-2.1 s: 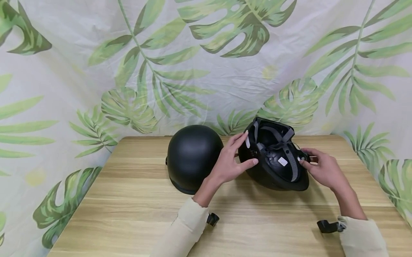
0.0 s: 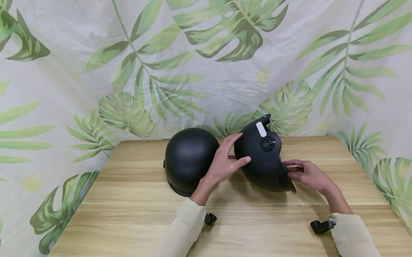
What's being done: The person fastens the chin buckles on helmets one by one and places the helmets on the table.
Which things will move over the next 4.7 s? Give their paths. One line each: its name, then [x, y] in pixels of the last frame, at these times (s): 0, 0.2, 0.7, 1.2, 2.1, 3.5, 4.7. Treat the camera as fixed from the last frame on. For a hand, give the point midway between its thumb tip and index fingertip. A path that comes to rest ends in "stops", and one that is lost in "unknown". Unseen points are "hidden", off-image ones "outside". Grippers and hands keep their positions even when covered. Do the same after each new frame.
black helmet: [261, 155] [261, 155] [261, 155] [261, 156] [261, 155] [267, 152] [270, 152]
right hand: [276, 169] [275, 169] [276, 168] [275, 157] [265, 141] [277, 132] [289, 131]

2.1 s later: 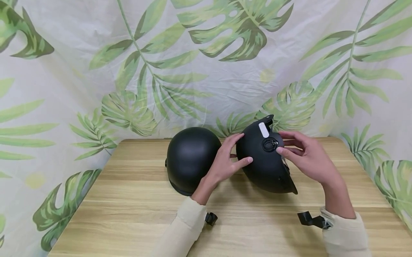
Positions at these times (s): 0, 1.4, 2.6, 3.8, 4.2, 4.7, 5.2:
black helmet: [264, 156] [270, 153] [272, 152] [274, 156] [274, 157] [273, 159] [271, 161]
right hand: [268, 141] [281, 133] [293, 132] [294, 139] [291, 138] [291, 140] [288, 142]

